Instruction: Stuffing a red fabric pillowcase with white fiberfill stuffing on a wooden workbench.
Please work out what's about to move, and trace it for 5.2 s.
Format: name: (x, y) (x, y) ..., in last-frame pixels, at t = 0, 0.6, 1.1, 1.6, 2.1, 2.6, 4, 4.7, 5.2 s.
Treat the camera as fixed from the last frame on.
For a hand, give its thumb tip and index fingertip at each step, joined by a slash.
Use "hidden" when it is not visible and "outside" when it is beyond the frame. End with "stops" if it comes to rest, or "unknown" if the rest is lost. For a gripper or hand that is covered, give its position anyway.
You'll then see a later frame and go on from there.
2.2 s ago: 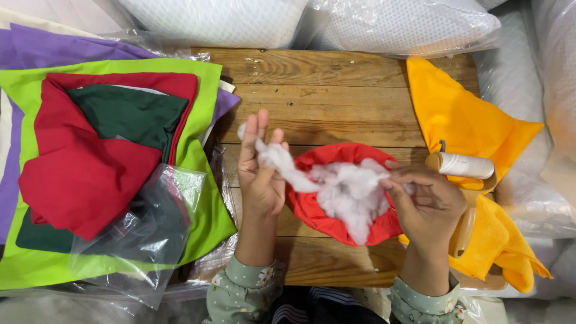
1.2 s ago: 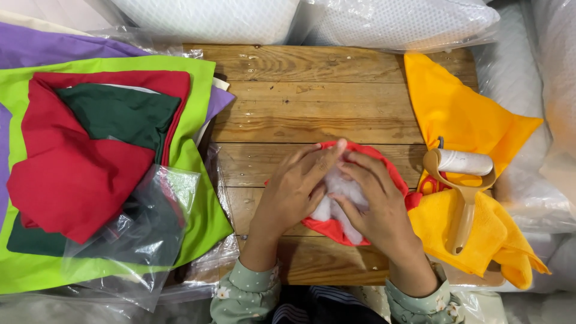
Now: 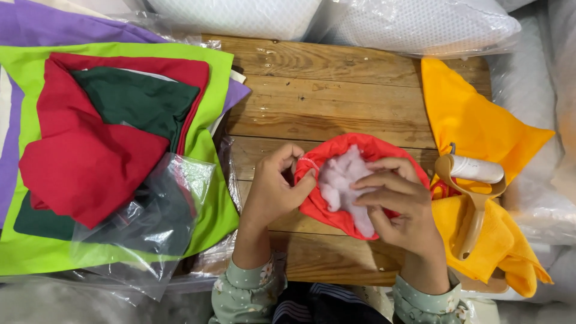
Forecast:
red fabric pillowcase: (360, 184) (358, 175) (347, 174) (343, 177) (345, 215) (338, 190) (336, 181) (342, 180) (339, 185)
white fiberfill clump: (347, 184) (345, 175) (348, 163) (343, 179) (350, 215) (337, 196) (337, 190) (350, 189) (342, 196)
left hand: (313, 175)/(307, 168) (300, 166)/(292, 142) (337, 200)/(347, 172) (321, 184)/(323, 185) (329, 226)/(329, 215) (320, 189)/(326, 185) (330, 172)/(339, 175) (338, 176)/(347, 172) (332, 211)/(330, 190)
right hand: (367, 200)/(353, 207) (383, 191)/(360, 190) (352, 196)/(345, 192) (353, 196)/(344, 199) (375, 221)/(367, 213) (350, 198)/(342, 191) (344, 194)/(334, 198) (364, 172)/(358, 167) (354, 205)/(351, 192)

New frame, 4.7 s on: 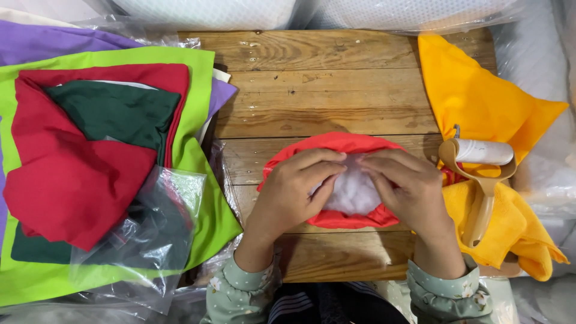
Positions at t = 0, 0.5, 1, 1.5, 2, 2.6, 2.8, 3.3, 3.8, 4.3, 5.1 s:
red fabric pillowcase: (340, 180) (340, 181) (348, 182) (359, 186) (350, 208) (368, 176) (352, 169) (339, 180) (340, 173) (361, 174) (352, 179)
white fiberfill clump: (349, 189) (344, 192) (345, 191) (355, 180) (347, 206) (364, 172) (349, 166) (332, 179) (333, 166) (349, 174) (344, 177)
left hand: (335, 177)/(345, 172) (334, 209)/(330, 187) (299, 175)/(292, 148) (285, 155)/(287, 142) (290, 181)/(269, 189) (277, 161)/(276, 147) (282, 172)/(294, 137) (305, 177)/(307, 135) (274, 158)/(293, 153) (297, 170)/(329, 162) (304, 182)/(313, 138)
right hand: (363, 168)/(356, 164) (357, 201)/(353, 186) (397, 189)/(406, 151) (427, 146)/(443, 141) (390, 210)/(380, 159) (458, 135)/(433, 125) (416, 137)/(401, 124) (389, 155)/(372, 158) (395, 166)/(391, 168) (414, 175)/(403, 152) (419, 176)/(419, 146)

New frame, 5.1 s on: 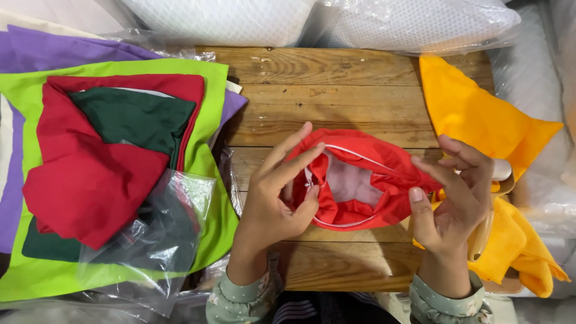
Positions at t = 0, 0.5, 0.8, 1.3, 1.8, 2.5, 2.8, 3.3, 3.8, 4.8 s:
red fabric pillowcase: (358, 180) (353, 178) (351, 191) (347, 192) (350, 194) (357, 206) stops
white fiberfill clump: (349, 183) (352, 185) (342, 195) (342, 193) (342, 193) (342, 181) stops
left hand: (311, 188)/(321, 147) (316, 174)/(312, 137) (295, 167)/(301, 136) (315, 191)/(330, 188) (311, 201)/(330, 169) outside outside outside outside outside/(246, 277)
right hand: (419, 186)/(419, 158) (381, 174)/(380, 158) (412, 169)/(413, 166) (387, 207)/(383, 195) (357, 228)/(353, 165) outside outside outside outside outside

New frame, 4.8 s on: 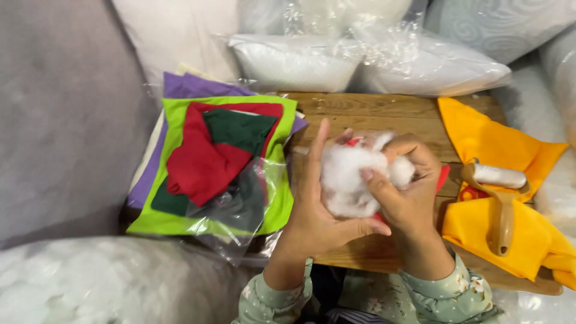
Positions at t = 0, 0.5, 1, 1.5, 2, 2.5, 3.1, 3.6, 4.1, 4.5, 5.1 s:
red fabric pillowcase: (383, 214) (383, 214) (383, 214) (383, 214) (383, 214) (383, 214) (383, 182) (396, 142) stops
handful of white fiberfill: (356, 176) (387, 133) (391, 130) (376, 147) (376, 151) (334, 137) (349, 146) (378, 155) (352, 143) (387, 144) (369, 142)
left hand: (388, 230)/(324, 123) (374, 143)/(378, 123) (403, 147)/(397, 103) (387, 167)/(384, 141) (375, 158)/(374, 148) (344, 149)/(334, 134) (359, 159)/(353, 137) (385, 155)/(386, 139) (370, 147)/(360, 122) (397, 148)/(397, 123) (386, 149)/(373, 124)
right hand: (366, 170)/(383, 165) (398, 145)/(400, 129) (406, 123)/(397, 119) (395, 141)/(395, 134) (428, 132)/(437, 126) (495, 115)/(520, 116) (385, 160)/(366, 150) (403, 154)/(390, 132) (421, 138)/(415, 135) (412, 144)/(403, 138) (414, 141)/(418, 151)

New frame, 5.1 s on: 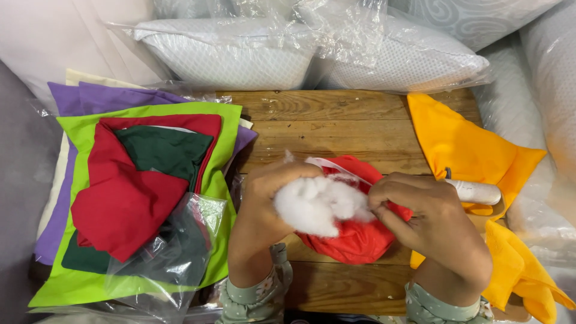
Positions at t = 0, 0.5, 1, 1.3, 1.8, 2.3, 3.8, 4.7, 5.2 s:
red fabric pillowcase: (349, 225) (344, 225) (347, 219) (347, 219) (346, 242) (346, 242) (346, 222) (349, 226) (349, 226)
handful of white fiberfill: (317, 203) (302, 200) (345, 200) (325, 196) (340, 203) (341, 188) (284, 174) (335, 191) (337, 193)
left hand: (338, 221)/(321, 180) (326, 230)/(308, 179) (327, 206)/(335, 187) (298, 204)/(305, 192) (324, 210)/(341, 177) (336, 194)/(333, 184) (283, 177)/(283, 160) (340, 202)/(324, 195) (332, 195)/(332, 197)
right hand: (377, 198)/(381, 215) (355, 204)/(347, 196) (353, 197)/(344, 190) (361, 212)/(342, 171) (350, 233)/(344, 189) (347, 225)/(364, 162) (329, 207)/(323, 205) (354, 185)/(349, 177) (394, 188)/(372, 176)

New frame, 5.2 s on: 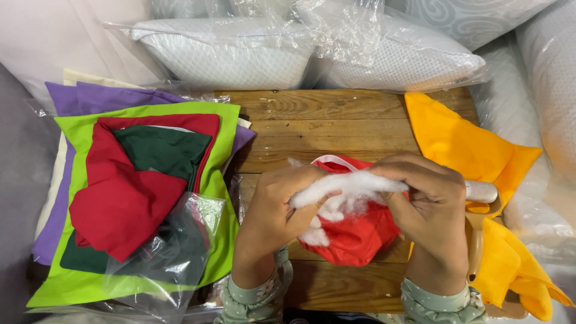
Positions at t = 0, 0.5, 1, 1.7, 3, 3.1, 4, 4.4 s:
red fabric pillowcase: (351, 223) (351, 223) (342, 217) (338, 215) (339, 222) stops
handful of white fiberfill: (337, 192) (314, 186) (304, 179) (301, 188) (333, 195) (329, 201) (340, 200) (330, 202)
left hand: (333, 193)/(333, 196) (324, 186)/(314, 182) (305, 190)/(300, 178) (305, 196)/(301, 187) (332, 185)/(333, 180) (325, 186)/(327, 186) (317, 199)/(299, 210) (315, 202)/(336, 157)
right hand: (394, 187)/(372, 175) (393, 183)/(388, 166) (344, 194)/(332, 197) (339, 239)/(328, 215) (357, 181)/(347, 188) (356, 186)/(346, 191) (410, 190)/(381, 180) (370, 199)/(346, 187)

